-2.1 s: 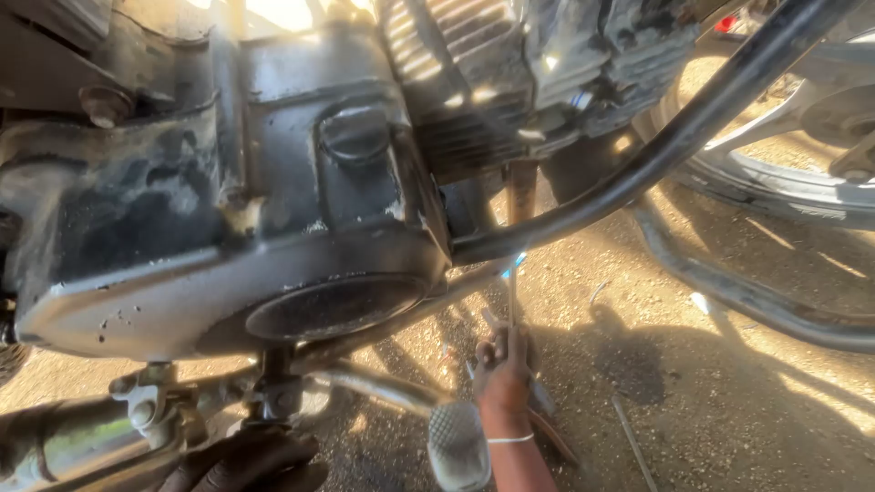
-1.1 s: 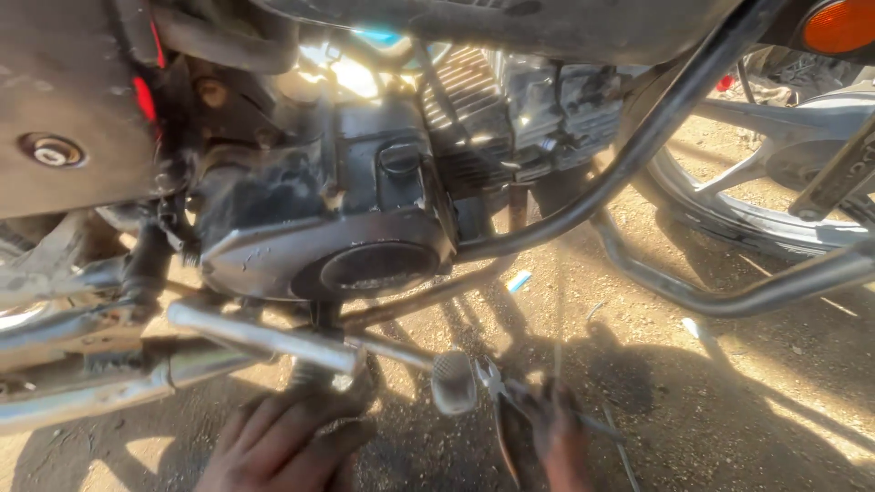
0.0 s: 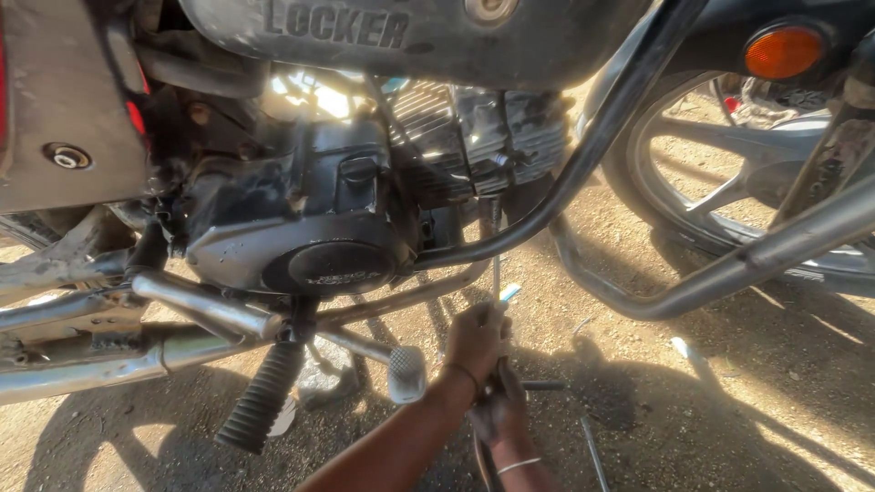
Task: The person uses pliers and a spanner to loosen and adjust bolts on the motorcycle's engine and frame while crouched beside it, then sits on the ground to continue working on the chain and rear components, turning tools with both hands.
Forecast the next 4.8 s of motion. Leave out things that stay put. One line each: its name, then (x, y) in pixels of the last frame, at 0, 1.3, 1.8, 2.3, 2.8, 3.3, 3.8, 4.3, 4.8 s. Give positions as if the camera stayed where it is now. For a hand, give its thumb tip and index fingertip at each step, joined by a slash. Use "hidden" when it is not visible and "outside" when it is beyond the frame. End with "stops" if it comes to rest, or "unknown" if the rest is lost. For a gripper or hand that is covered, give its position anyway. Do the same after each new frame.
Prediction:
left hand: (502, 304)/(507, 318) (493, 369)/(488, 368) (492, 374)/(483, 385) (487, 358)/(475, 353) (490, 355)/(510, 359) (495, 337)/(508, 356) (493, 333)/(501, 350) (479, 326)/(500, 364) (487, 390)/(484, 377)
right hand: (507, 358)/(488, 354) (502, 348)/(485, 369) (544, 337)/(539, 348) (545, 379)/(554, 373) (539, 385)/(533, 369) (522, 417)/(519, 380) (525, 415)/(533, 352) (492, 374)/(490, 356) (499, 360)/(517, 359)

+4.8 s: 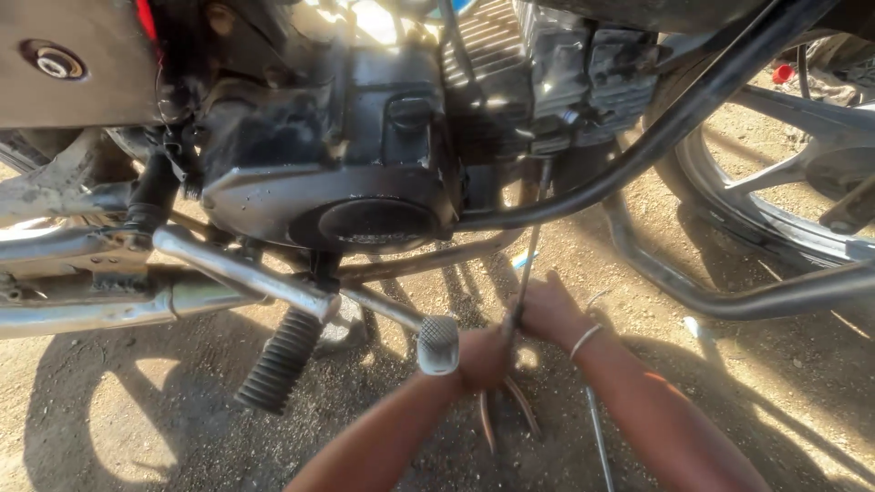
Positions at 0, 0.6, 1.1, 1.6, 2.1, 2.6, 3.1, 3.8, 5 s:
T-handle socket wrench: (529, 262) (526, 262) (512, 259) (520, 266) (519, 264) (522, 255) (514, 253) (518, 253) (523, 251)
left hand: (501, 349)/(497, 334) (491, 323)/(483, 317) (513, 323)/(486, 291) (514, 315)/(525, 308) (527, 327)/(544, 324) (503, 281)/(525, 339) (513, 358)/(521, 347) (512, 310)/(504, 287) (486, 312)/(516, 309)
right hand: (512, 318)/(531, 318) (508, 330)/(519, 333) (510, 334)/(507, 315) (506, 320)/(512, 314) (501, 320)/(505, 322) (512, 314)/(507, 312) (504, 336)/(493, 334) (507, 317)/(516, 326) (500, 283)/(517, 302)

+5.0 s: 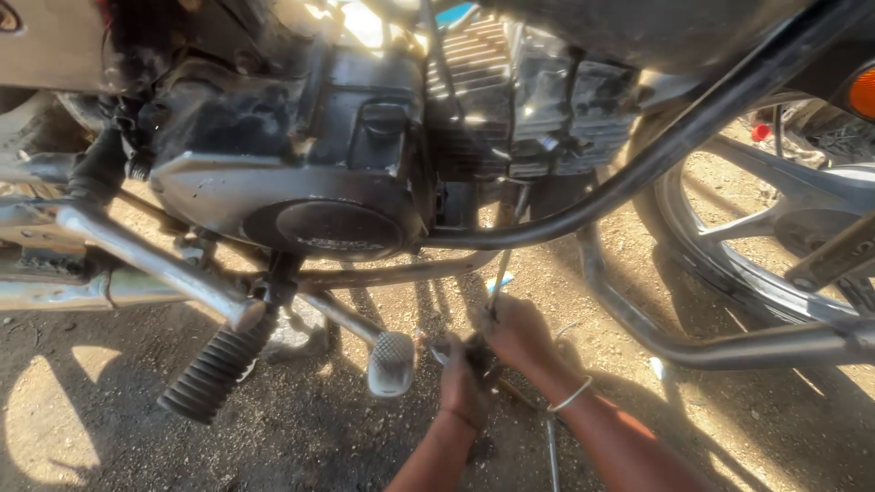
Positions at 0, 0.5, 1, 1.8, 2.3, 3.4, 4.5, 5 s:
T-handle socket wrench: (500, 276) (503, 276) (510, 273) (490, 272) (500, 280) (496, 276) (497, 296) (504, 278)
left hand: (455, 335)/(487, 334) (495, 336)/(500, 355) (475, 309)/(497, 337) (454, 322)/(468, 339) (491, 293)/(494, 299) (510, 284)/(502, 311) (503, 233)/(502, 219) (515, 322)/(488, 280)
right hand: (473, 306)/(489, 328) (478, 308)/(491, 324) (486, 297)/(492, 307) (462, 337)/(468, 344) (470, 366)/(465, 362) (462, 353)/(469, 342) (462, 350)/(485, 345) (456, 374)/(470, 354)

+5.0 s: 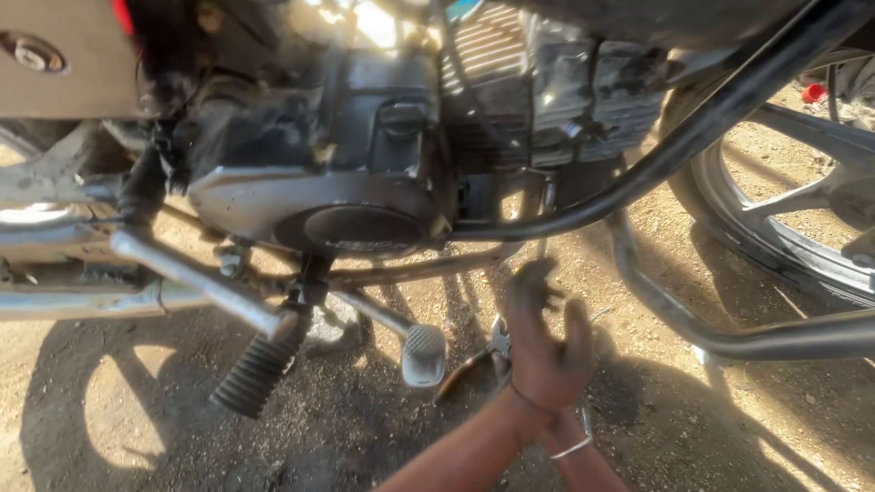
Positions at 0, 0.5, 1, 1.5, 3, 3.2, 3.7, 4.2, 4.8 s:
T-handle socket wrench: (541, 257) (525, 265) (524, 271) (504, 264) (510, 265) (514, 271) (512, 264) stops
left hand: (560, 299)/(529, 256) (526, 281)/(532, 266) (531, 264)/(534, 252) (513, 248)/(520, 243) (514, 249)/(520, 262) (517, 253)/(522, 261) (513, 245)/(521, 254) (514, 247)/(521, 245) (520, 257)/(527, 262)
right hand: (497, 358)/(510, 338) (528, 334)/(522, 346) (528, 320)/(511, 330) (486, 320)/(474, 325) (514, 294)/(486, 303) (522, 295)/(506, 319) (486, 327)/(514, 305) (505, 317)/(500, 305) (509, 326)/(503, 333)

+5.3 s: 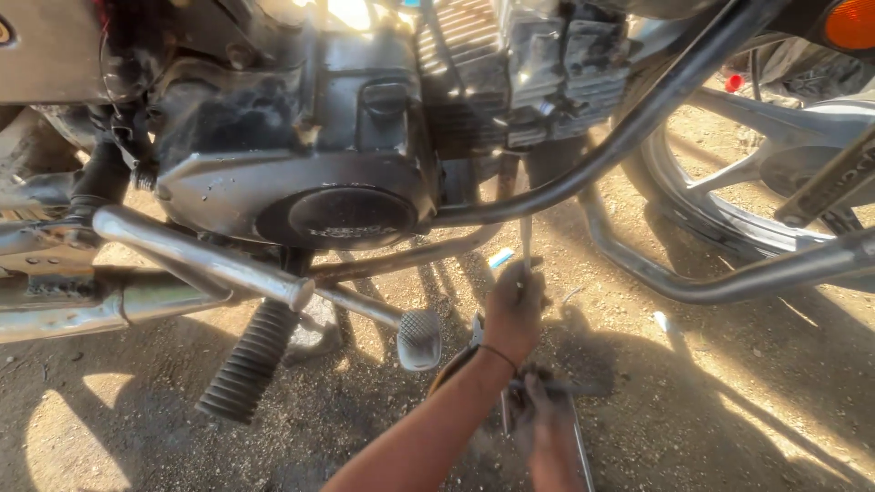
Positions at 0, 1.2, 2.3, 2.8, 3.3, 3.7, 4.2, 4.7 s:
T-handle socket wrench: (526, 294) (513, 255) (499, 251) (501, 247) (509, 239) (508, 250) (515, 252) (515, 247)
left hand: (537, 276)/(542, 263) (515, 240)/(528, 247) (513, 239)/(516, 253) (518, 230)/(516, 246) (518, 229)/(530, 232) (518, 226)/(528, 236) (521, 225)/(532, 234) (525, 227)/(532, 236)
right hand: (530, 379)/(527, 371) (516, 306)/(497, 309) (494, 319)/(490, 310) (490, 328)/(483, 323) (525, 298)/(495, 292) (497, 311)/(483, 314) (502, 320)/(499, 332) (478, 328)/(474, 339)

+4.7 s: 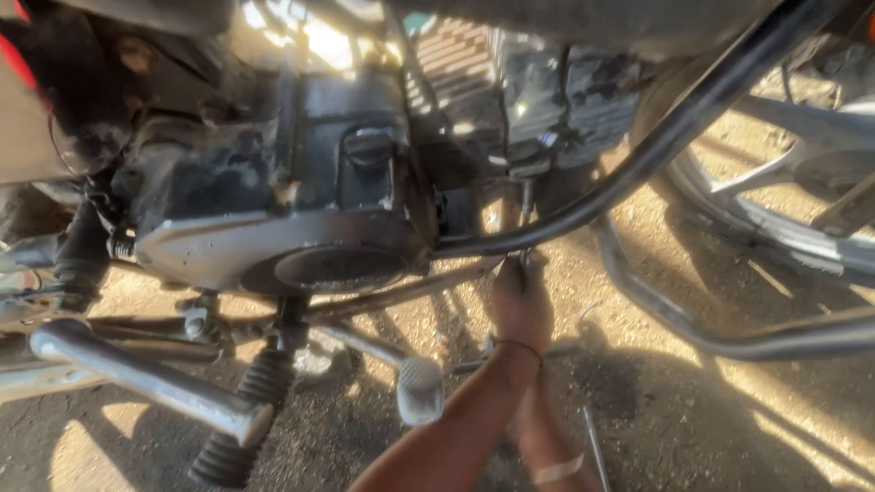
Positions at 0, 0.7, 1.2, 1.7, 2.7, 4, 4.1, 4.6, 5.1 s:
right hand: (489, 356)/(486, 366) (557, 318)/(517, 330) (535, 344)/(512, 353) (531, 402)/(519, 390) (541, 333)/(523, 336) (550, 334)/(523, 333) (550, 332)/(523, 336) (538, 340)/(533, 344) (515, 345)/(496, 350)

